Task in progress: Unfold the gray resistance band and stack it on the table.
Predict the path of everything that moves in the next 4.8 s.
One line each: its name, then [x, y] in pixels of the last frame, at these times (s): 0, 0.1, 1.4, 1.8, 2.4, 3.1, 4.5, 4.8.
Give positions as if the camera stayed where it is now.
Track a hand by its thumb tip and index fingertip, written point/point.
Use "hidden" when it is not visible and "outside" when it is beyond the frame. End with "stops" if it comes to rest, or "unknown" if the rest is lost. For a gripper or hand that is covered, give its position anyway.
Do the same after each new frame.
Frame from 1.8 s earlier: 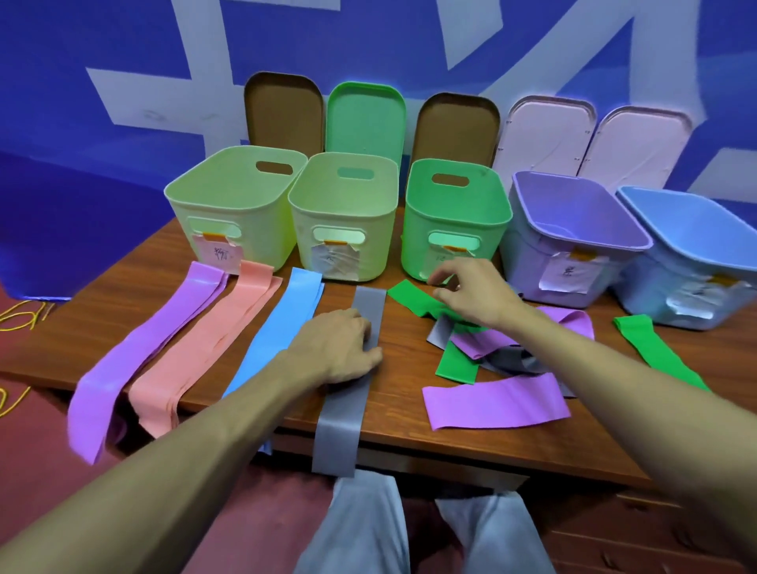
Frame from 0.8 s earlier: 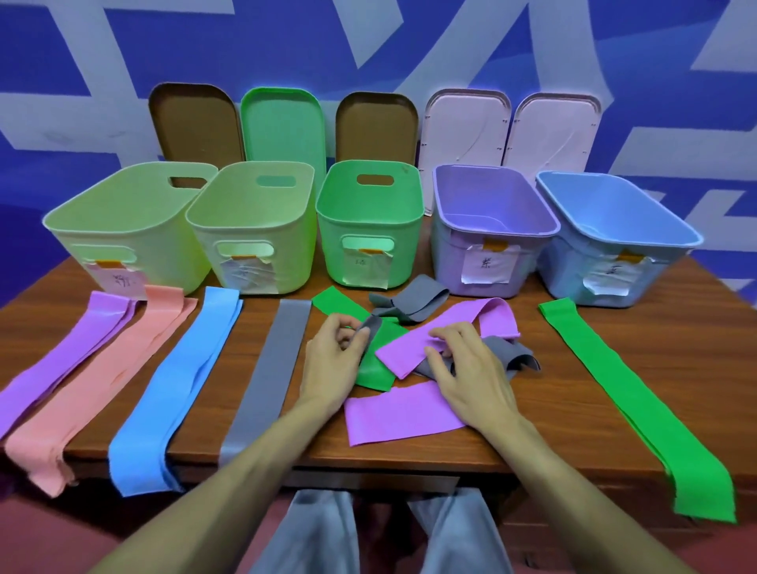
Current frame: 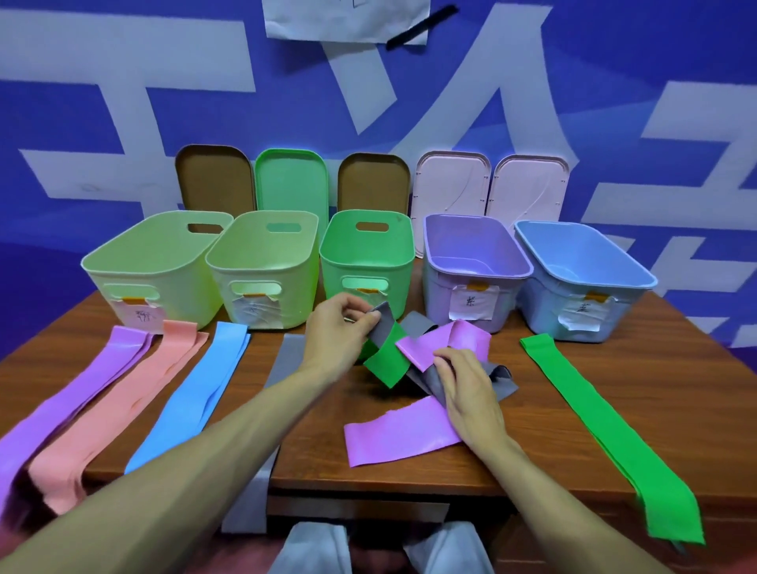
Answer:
gray resistance band: [382, 324] [381, 310] [404, 231] [331, 267] [244, 400] [259, 429] [286, 377] [286, 377]
gray resistance band: [499, 382] [499, 382] [499, 382] [499, 382] [499, 382] hidden [404, 377] [403, 381]
green resistance band: [387, 357] [387, 357] [387, 357] [387, 357] [387, 357] [387, 357] [404, 345] [409, 353]
left hand: [375, 312]/[373, 313] [375, 299]/[372, 300] [402, 219]/[410, 214] [339, 301]/[345, 312] [257, 422]/[257, 422] [272, 406]/[288, 364] [401, 357]/[398, 347] [406, 360]/[395, 358]
right hand: [438, 363]/[434, 360] [439, 350]/[438, 349] [427, 102]/[420, 108] [388, 116]/[376, 118] [294, 276]/[292, 276] [306, 319]/[302, 323] [432, 374]/[429, 366] [437, 367]/[432, 360]

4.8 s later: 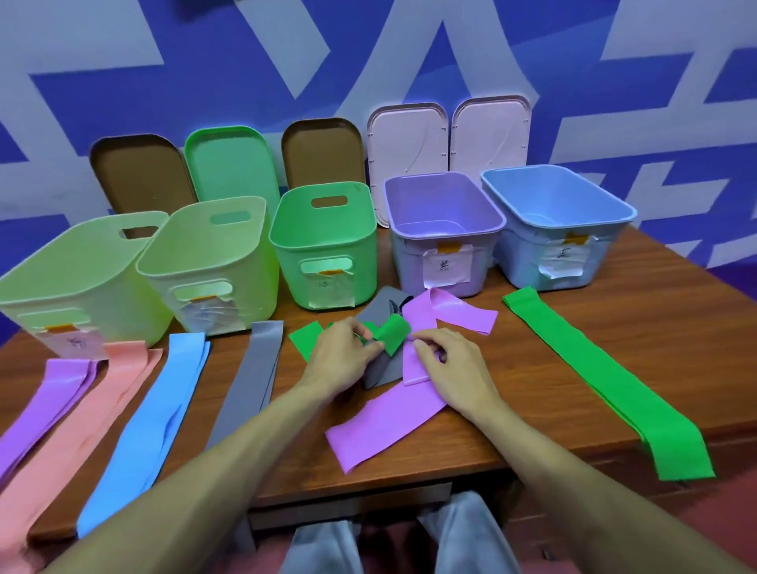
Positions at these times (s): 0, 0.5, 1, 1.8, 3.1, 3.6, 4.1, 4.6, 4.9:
gray resistance band: [383, 365] [373, 346] [366, 351] [367, 260] [121, 475] [173, 455] [188, 500] stops
gray resistance band: [387, 303] [387, 303] [387, 303] [387, 303] [387, 303] [387, 303] [387, 303] [387, 303] [371, 312]
green resistance band: [386, 333] [314, 331] [340, 330] [334, 342] [334, 342] [334, 342] [334, 342] [334, 342] [360, 343]
left hand: [384, 341]/[370, 341] [364, 330]/[353, 333] [363, 336]/[349, 331] [357, 265]/[340, 230] [200, 440]/[186, 451] [224, 439]/[243, 368] [255, 399]/[257, 372] [303, 364]/[312, 322] [353, 354]/[363, 328]
right hand: [418, 342]/[411, 335] [417, 343]/[411, 332] [413, 348]/[409, 344] [397, 210]/[386, 206] [225, 287]/[236, 273] [261, 324]/[255, 315] [276, 313]/[268, 305] [390, 305]/[373, 298] [395, 318]/[375, 314]

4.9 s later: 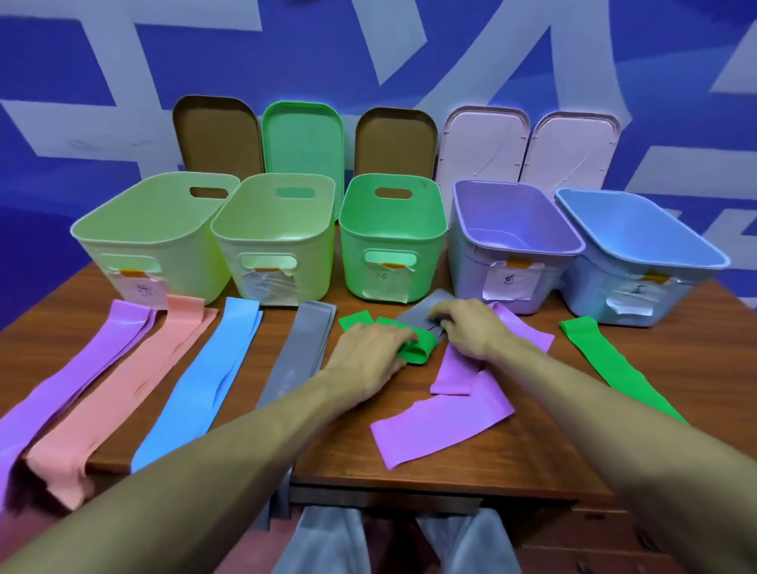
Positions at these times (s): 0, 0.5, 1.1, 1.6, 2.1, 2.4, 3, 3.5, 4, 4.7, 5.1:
gray resistance band: [422, 312] [409, 325] [403, 327] [423, 335] [441, 306] [422, 270] [267, 402] [292, 410] [306, 340] stops
green resistance band: [408, 341] [365, 353] [363, 355] [358, 361] [358, 361] [358, 361] [358, 361] [358, 361] [358, 361] [358, 342] [425, 299]
left hand: [405, 352]/[418, 328] [352, 359]/[372, 353] [341, 381]/[369, 361] [377, 343]/[380, 308] [437, 297]/[445, 292] [403, 290]/[408, 296] [244, 413]/[237, 424] [273, 402]/[275, 369] [292, 392]/[301, 356] [290, 378]/[296, 365] [443, 245]/[429, 225]
right hand: [448, 323]/[427, 315] [398, 337]/[419, 325] [391, 329]/[412, 331] [445, 312]/[444, 313] [490, 184]/[485, 185] [486, 118]/[485, 119] [319, 300]/[313, 282] [320, 301]/[314, 295] [329, 307]/[334, 294] [366, 301]/[363, 288] [440, 250]/[441, 226]

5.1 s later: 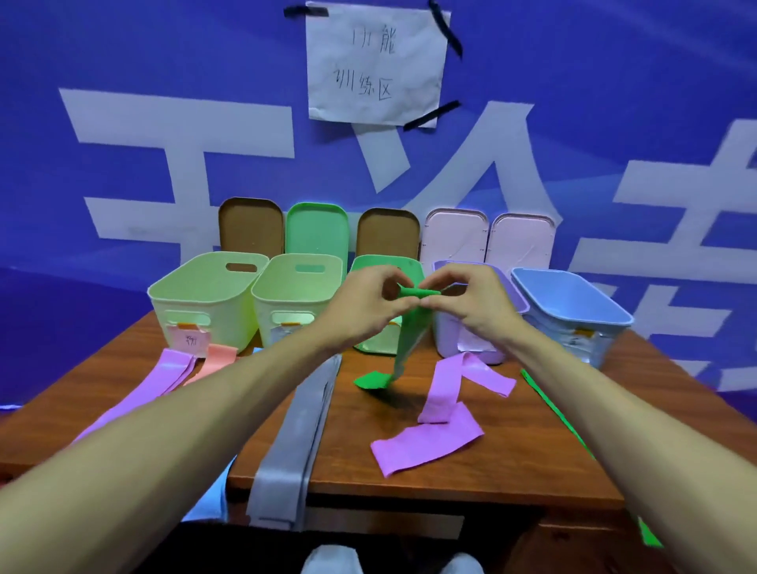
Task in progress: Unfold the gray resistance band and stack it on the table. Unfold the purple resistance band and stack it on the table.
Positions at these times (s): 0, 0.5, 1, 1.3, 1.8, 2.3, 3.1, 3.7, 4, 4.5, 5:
green resistance band: [410, 331] [470, 320] [568, 370] [590, 404] [620, 446] [606, 441] [627, 464] [594, 425] stops
purple resistance band: [455, 370] [455, 370] [455, 370] [455, 370] [455, 370] [455, 370] [455, 370] [455, 370] [455, 370] [455, 372] [434, 338]
left hand: [421, 299]/[412, 288] [477, 217]/[478, 218] [509, 285]/[512, 279] [521, 323]/[523, 322] [547, 374]/[544, 373] [541, 375]/[532, 369] [617, 461]/[600, 434] [461, 399]/[471, 387] [421, 404]/[424, 393] [424, 392]/[430, 389] [427, 353]/[406, 320]
right hand: [420, 303]/[419, 288] [484, 317]/[476, 316] [571, 373]/[576, 373] [599, 400]/[592, 410] [639, 476]/[628, 478] [627, 466]/[653, 477] [675, 505]/[689, 510] [528, 412]/[526, 416] [502, 388]/[512, 396] [503, 387]/[510, 390] [459, 290]/[469, 286]

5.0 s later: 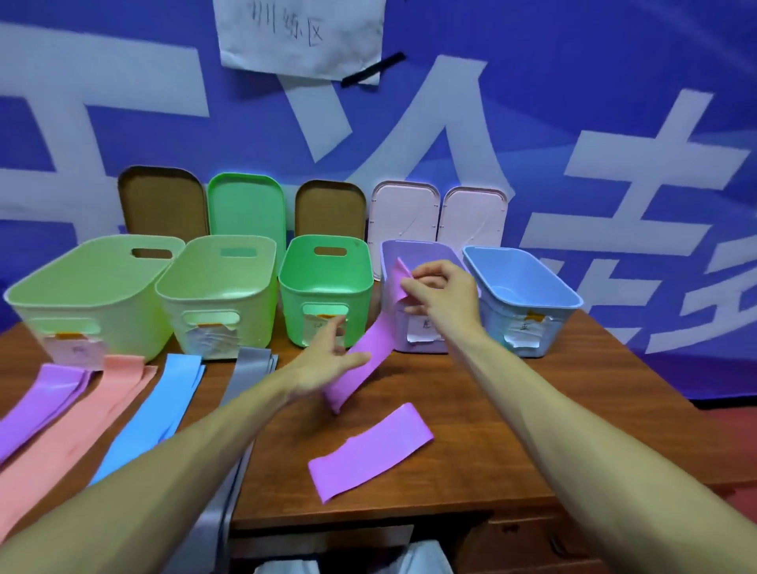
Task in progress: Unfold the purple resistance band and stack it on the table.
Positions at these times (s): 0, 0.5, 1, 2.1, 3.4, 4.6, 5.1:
purple resistance band: [376, 337] [278, 313] [11, 421] outside outside stops
purple resistance band: [370, 452] [370, 452] [370, 452] hidden [400, 424] [267, 353] [236, 355]
left hand: [369, 353]/[347, 315] [287, 343]/[292, 337] outside outside [367, 430]/[352, 408] [264, 344]/[265, 303] [236, 345]/[236, 325]
right hand: [404, 283]/[414, 279] [290, 198]/[295, 188] [141, 279]/[141, 265] [84, 375]/[56, 372] [431, 410]/[425, 400] [276, 279]/[267, 276] [287, 263]/[274, 262]

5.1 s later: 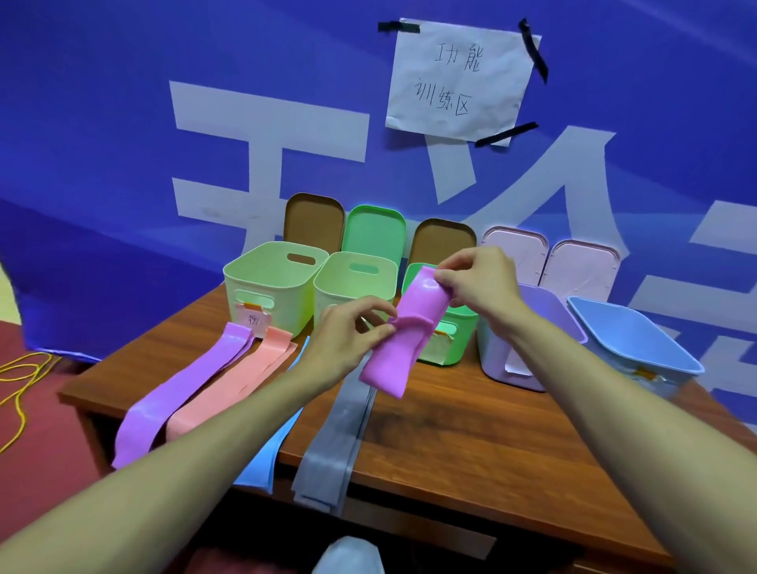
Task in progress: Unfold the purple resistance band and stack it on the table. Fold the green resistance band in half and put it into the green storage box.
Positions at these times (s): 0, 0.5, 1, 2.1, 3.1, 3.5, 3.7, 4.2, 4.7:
green resistance band: [614, 445] [614, 445] [614, 445] [614, 445] [614, 445] [614, 445] [614, 445] [658, 494] [650, 483]
purple resistance band: [407, 331] [411, 323] [310, 326] [188, 367] [201, 373] [201, 373] [201, 373] hidden hidden
stack of green resistance bands: [613, 447] [613, 447] [613, 447] [613, 447] [613, 447] [613, 447] [613, 447] [658, 492] [651, 480]
left hand: [395, 329]/[399, 313] [380, 368]/[379, 348] [326, 344]/[334, 334] [171, 385]/[178, 364] [318, 371]/[331, 364] [474, 404]/[492, 405] [513, 419]/[536, 422] [574, 400]/[573, 395] [579, 394]/[574, 400]
right hand: [439, 276]/[431, 273] [430, 261]/[425, 258] [348, 219]/[343, 216] [248, 325]/[237, 323] [373, 361]/[367, 358] [529, 409]/[525, 405] [589, 424]/[584, 417] [606, 420]/[605, 410] [601, 417]/[604, 413]

